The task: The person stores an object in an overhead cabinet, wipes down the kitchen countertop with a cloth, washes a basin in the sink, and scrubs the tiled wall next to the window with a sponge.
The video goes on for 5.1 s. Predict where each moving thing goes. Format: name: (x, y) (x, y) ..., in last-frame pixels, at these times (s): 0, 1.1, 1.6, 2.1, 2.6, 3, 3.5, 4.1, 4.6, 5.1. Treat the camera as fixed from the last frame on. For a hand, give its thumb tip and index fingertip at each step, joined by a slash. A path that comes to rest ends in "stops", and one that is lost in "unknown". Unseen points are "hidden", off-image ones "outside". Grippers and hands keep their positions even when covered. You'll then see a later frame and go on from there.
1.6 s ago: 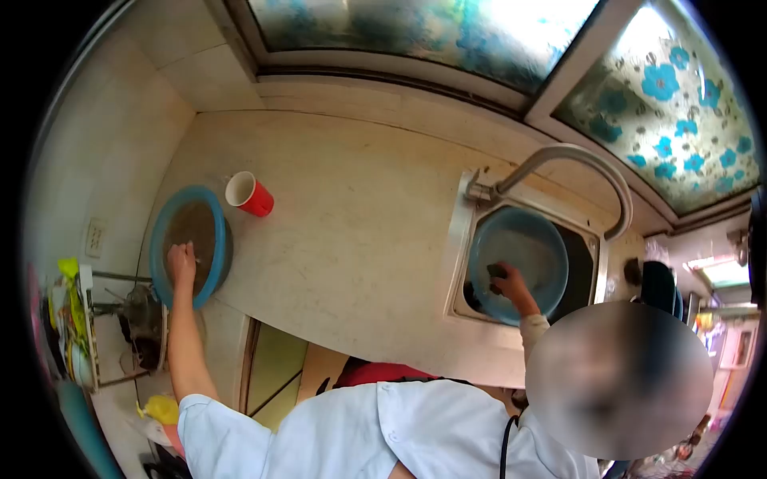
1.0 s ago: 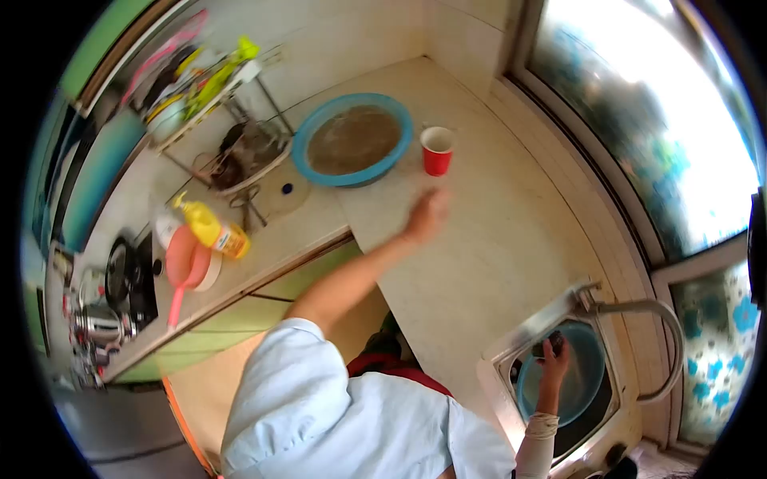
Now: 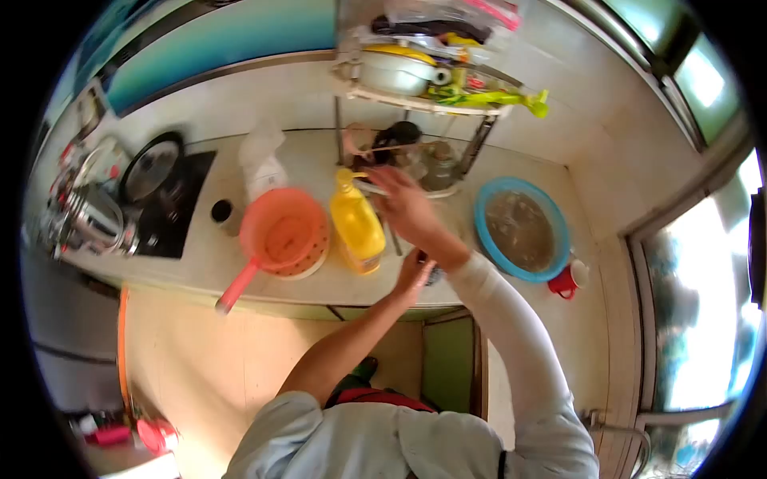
dark steel wool scrubber: (429, 268) (393, 249) (524, 305) (581, 375) (637, 317) (622, 279) (621, 269) (627, 219) (599, 245) (598, 221)
left hand: (435, 252)/(434, 252) (388, 221)/(390, 220) (530, 283)/(537, 287) (586, 361)/(588, 357) (563, 335)/(571, 330) (562, 336)/(571, 329) (561, 335)/(569, 329) (561, 335)/(569, 329) (561, 335)/(570, 328) (557, 339)/(566, 333)
right hand: (376, 199)/(367, 172) (360, 189)/(369, 211) (523, 315)/(546, 294) (591, 375)/(585, 370) (632, 328)/(634, 318) (619, 290)/(618, 281) (620, 279)/(620, 271) (624, 227)/(624, 222) (598, 247)/(599, 243) (594, 223)/(597, 220)

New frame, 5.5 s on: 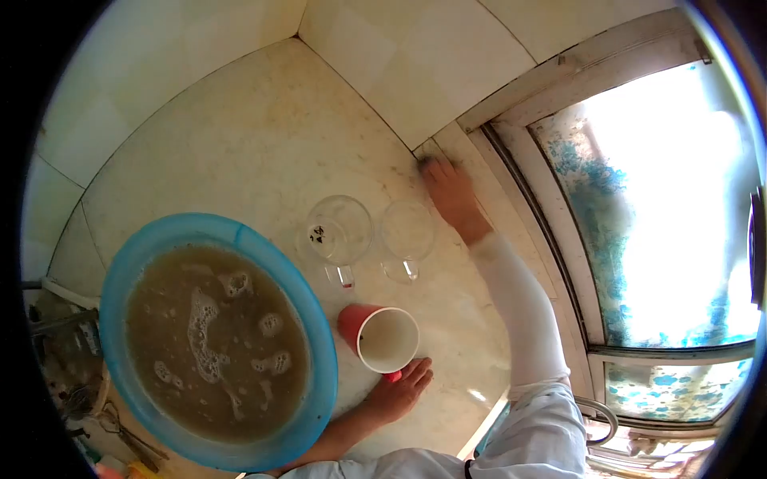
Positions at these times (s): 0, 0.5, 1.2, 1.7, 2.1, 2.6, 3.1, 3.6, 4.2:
dark steel wool scrubber: (429, 164) (425, 125) (450, 192) (401, 133) (511, 287) (451, 159) (481, 176) (526, 235) (495, 161)
right hand: (431, 182)/(428, 171) (429, 150)/(428, 139) (451, 213)/(449, 206) (404, 152)/(405, 145) (509, 296)/(509, 286) (453, 182)/(451, 169) (480, 192)/(480, 188) (522, 248)/(525, 237) (493, 179)/(495, 169)

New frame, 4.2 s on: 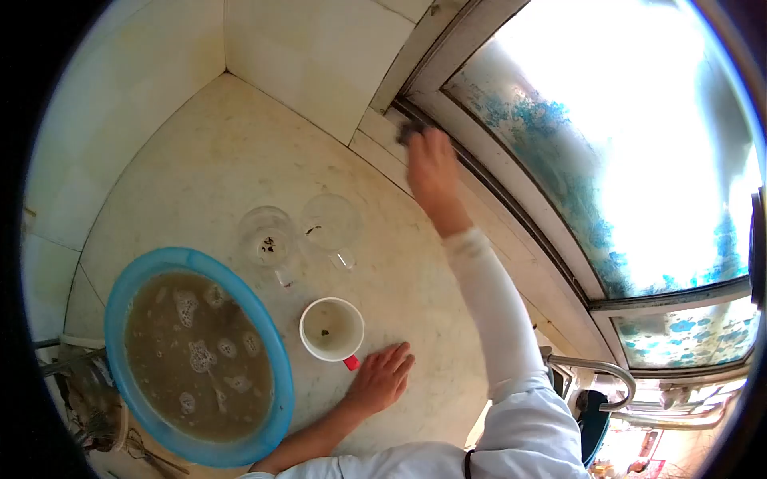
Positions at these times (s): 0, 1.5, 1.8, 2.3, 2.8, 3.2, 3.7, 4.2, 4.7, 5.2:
dark steel wool scrubber: (411, 133) (448, 208) (500, 247) (493, 236) (494, 222) (502, 221) (466, 181) (465, 176) (510, 285) (460, 351)
left hand: (405, 377)/(410, 358) (407, 377)/(413, 359) (404, 374)/(412, 357) (399, 373)/(407, 356) (400, 375)/(408, 356) (399, 374)/(407, 354) (403, 375)/(408, 354) (402, 376)/(408, 354) (403, 376)/(407, 356) (471, 344)/(468, 337)
right hand: (415, 151)/(413, 141) (445, 221)/(443, 210) (498, 260)/(499, 253) (489, 256)/(489, 243) (494, 244)/(493, 233) (497, 235)/(498, 227) (462, 198)/(463, 186) (456, 196)/(459, 181) (506, 292)/(512, 285) (467, 354)/(474, 338)

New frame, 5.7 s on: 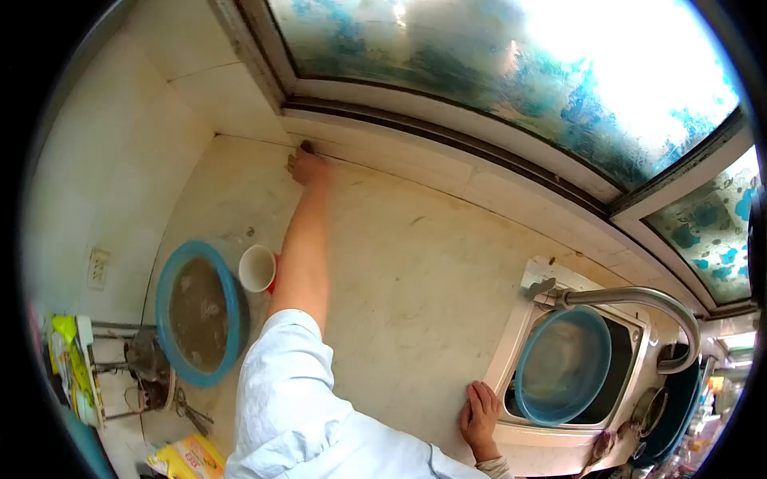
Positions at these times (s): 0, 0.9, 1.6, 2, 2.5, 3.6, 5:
dark steel wool scrubber: (307, 148) (536, 241) (545, 242) (553, 333) (619, 301) (607, 240) (562, 270)
left hand: (312, 154)/(294, 147) (530, 246)/(537, 238) (546, 252)/(549, 239) (554, 338)/(543, 331) (503, 340)/(504, 327) (460, 326)/(457, 300) (463, 325)/(461, 300)
right hand: (470, 404)/(471, 389) (475, 405)/(478, 389) (505, 414)/(506, 405) (603, 335)/(593, 323) (634, 296)/(628, 284) (593, 263)/(593, 241) (565, 283)/(562, 271)

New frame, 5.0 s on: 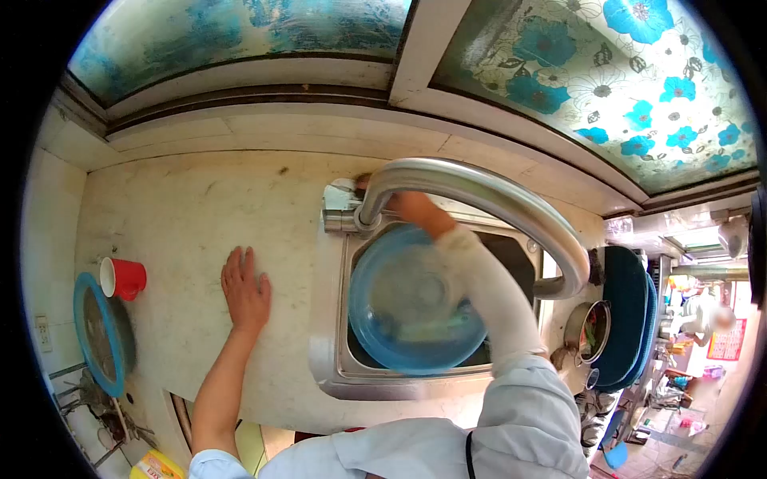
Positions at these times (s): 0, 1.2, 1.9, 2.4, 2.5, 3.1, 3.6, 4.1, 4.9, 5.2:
dark steel wool scrubber: (364, 186) hidden (392, 197) (487, 199) (487, 198) (523, 196) (464, 181) (554, 177) (470, 152) (504, 163)
left hand: (263, 277)/(249, 251) (260, 279)/(249, 253) (261, 275)/(250, 251) (361, 289)/(341, 255) (374, 299)/(357, 262) (353, 297)/(339, 271) (348, 295)/(341, 269) stops
right hand: (375, 200)/(364, 187) (503, 198)/(505, 194) (397, 209)/(387, 195) (490, 209)/(486, 201) (490, 208)/(484, 197) (525, 198)/(521, 194) (467, 184)/(463, 175) (550, 193)/(556, 179) (466, 180)/(462, 169) (503, 181)/(502, 169)

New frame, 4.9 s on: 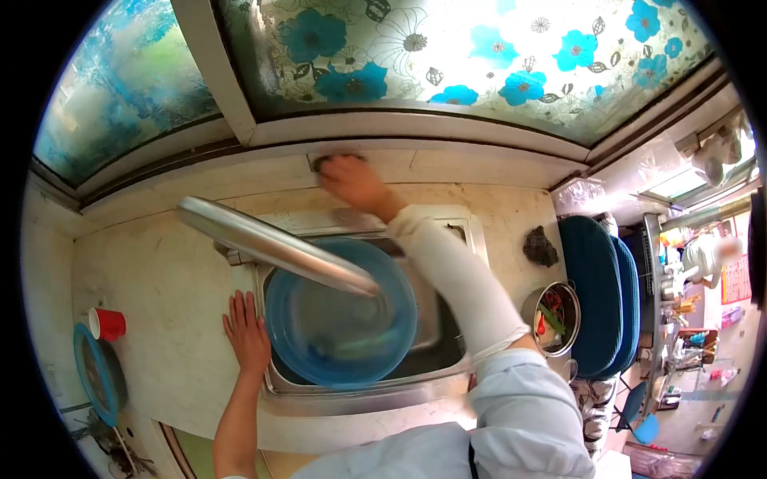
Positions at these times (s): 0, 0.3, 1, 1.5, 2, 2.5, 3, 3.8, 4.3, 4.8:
dark steel wool scrubber: (330, 164) (376, 163) (256, 169) hidden hidden hidden (340, 179) (433, 154) (486, 154) (549, 154)
right hand: (333, 191)/(325, 183) (381, 182)/(375, 170) (266, 190)/(254, 180) (293, 201)/(288, 191) (304, 208)/(305, 195) (359, 198)/(353, 186) (350, 184)/(339, 177) (435, 162)/(440, 154) (481, 158)/(492, 154) (546, 154)/(557, 154)

